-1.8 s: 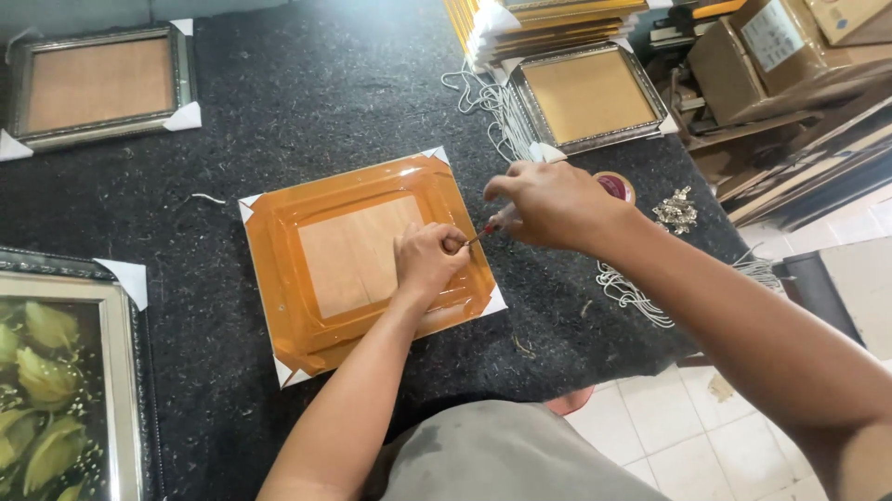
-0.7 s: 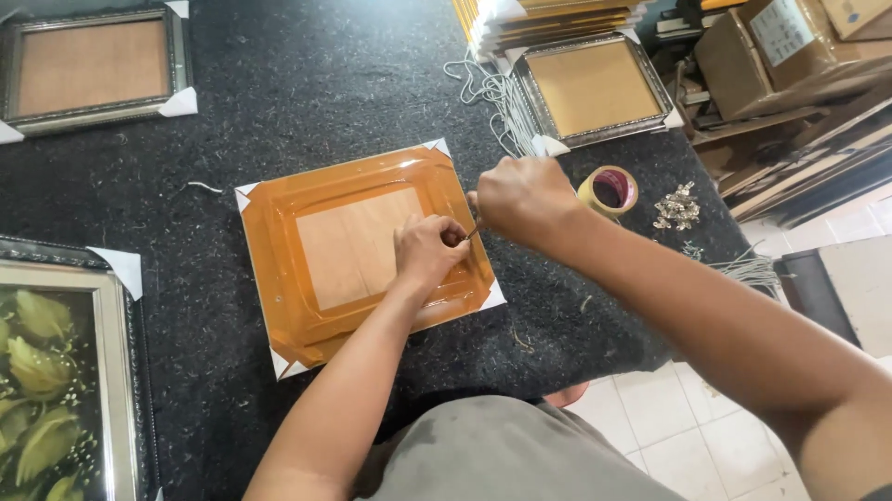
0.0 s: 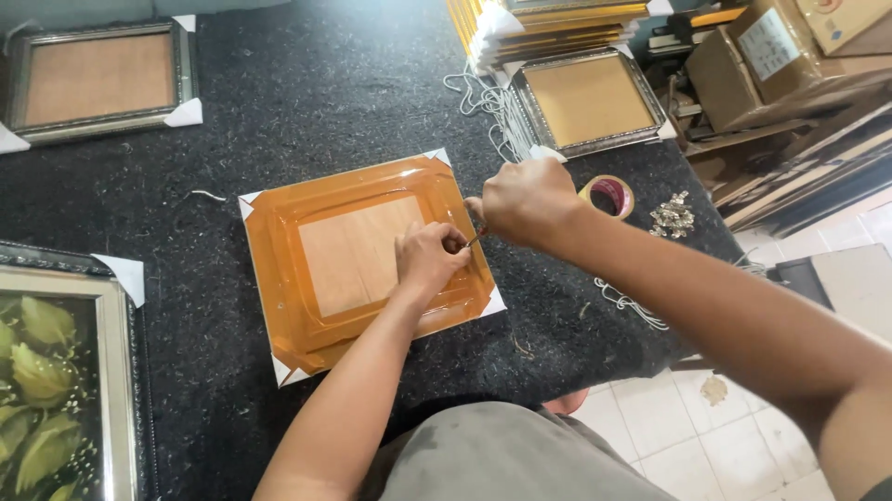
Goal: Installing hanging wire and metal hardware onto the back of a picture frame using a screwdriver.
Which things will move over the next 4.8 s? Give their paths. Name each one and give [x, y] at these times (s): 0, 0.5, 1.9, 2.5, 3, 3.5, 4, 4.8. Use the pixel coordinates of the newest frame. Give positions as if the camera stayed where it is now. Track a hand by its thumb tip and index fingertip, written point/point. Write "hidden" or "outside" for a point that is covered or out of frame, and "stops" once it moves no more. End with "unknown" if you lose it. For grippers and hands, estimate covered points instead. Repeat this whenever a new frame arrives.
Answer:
right hand: [468, 204]/[504, 209] [480, 217]/[494, 221] [486, 203]/[514, 203] [489, 216]/[522, 218] [498, 223]/[507, 220] [493, 224]/[486, 230] [519, 221]/[495, 231] [495, 221]/[496, 222]

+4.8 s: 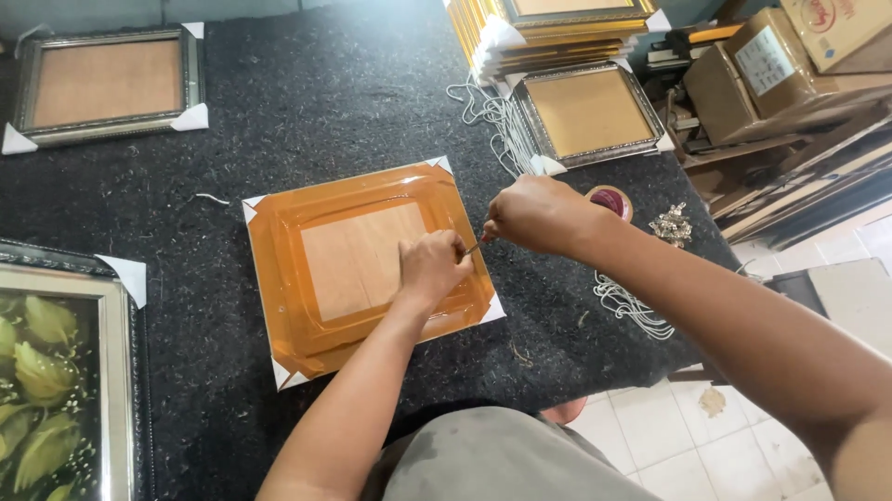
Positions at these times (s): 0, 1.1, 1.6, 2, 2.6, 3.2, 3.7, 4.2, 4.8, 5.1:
right hand: [493, 229]/[494, 230] [488, 218]/[503, 215] [490, 223]/[485, 235] [499, 221]/[514, 215] [488, 228]/[500, 205] [508, 230]/[510, 202] [490, 235]/[491, 233] [500, 237]/[504, 232] [498, 237]/[496, 240] [515, 238]/[503, 219]

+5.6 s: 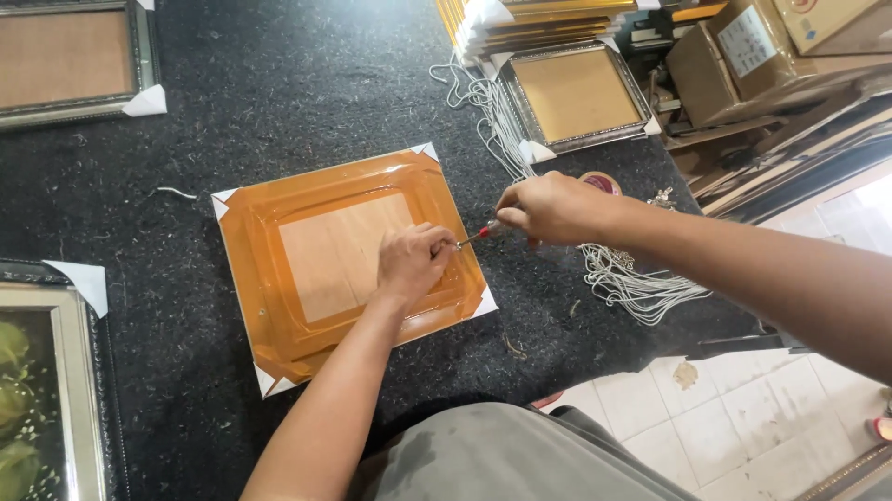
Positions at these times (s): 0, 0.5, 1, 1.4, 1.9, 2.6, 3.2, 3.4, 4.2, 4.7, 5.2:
right hand: [498, 218]/[499, 216] [499, 235]/[481, 233] [527, 226]/[499, 232] [487, 219]/[484, 222] [520, 243]/[498, 253] [517, 235]/[496, 241] [514, 232]/[496, 220] [515, 239]/[488, 253] [517, 241]/[488, 251] [496, 250]/[498, 224] [477, 218]/[479, 205]

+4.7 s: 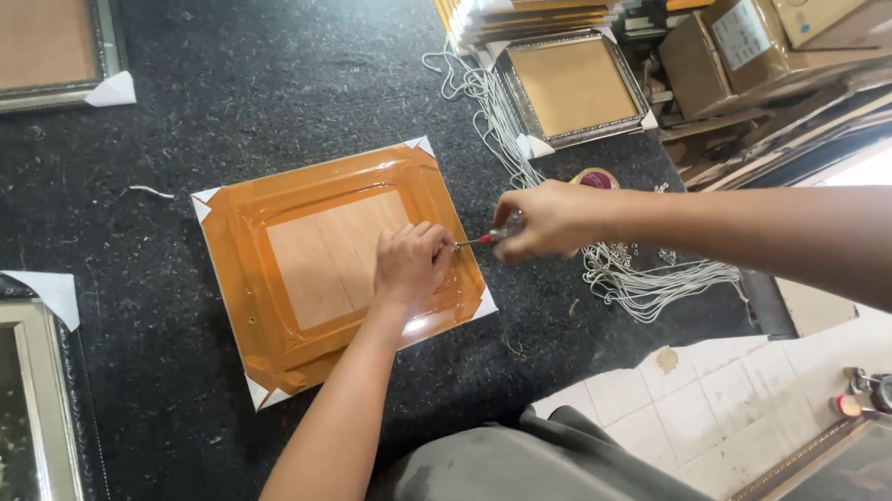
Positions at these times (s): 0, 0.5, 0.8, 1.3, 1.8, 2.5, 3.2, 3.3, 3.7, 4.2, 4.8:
screwdriver with red and clear handle: [491, 237] [472, 231] [479, 243] [480, 239] [486, 241] [486, 234] [488, 230] [491, 233] [474, 244] [481, 239] [483, 235]
right hand: [498, 257]/[499, 227] [478, 222]/[478, 208] [466, 255]/[491, 236] [496, 249]/[480, 244] [539, 238]/[504, 238] [526, 235]/[495, 220] [503, 232]/[503, 198] [524, 240]/[497, 199] [490, 254]/[477, 260] [530, 227]/[494, 238] [486, 231]/[488, 220]

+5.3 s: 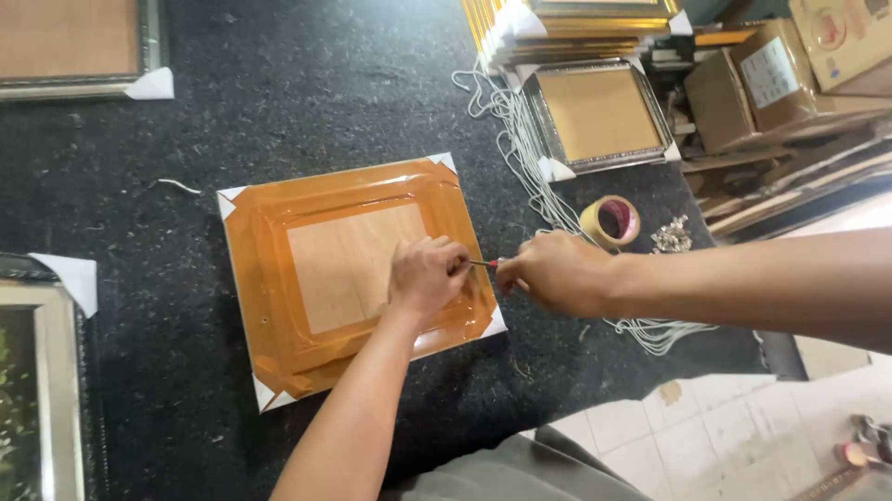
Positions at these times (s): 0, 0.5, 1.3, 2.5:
screwdriver with red and clear handle: [495, 264] [516, 263] [508, 258] [527, 264]
right hand: [524, 278]/[510, 291] [545, 289]/[534, 255] [515, 262]/[530, 266] [534, 285]/[534, 278]

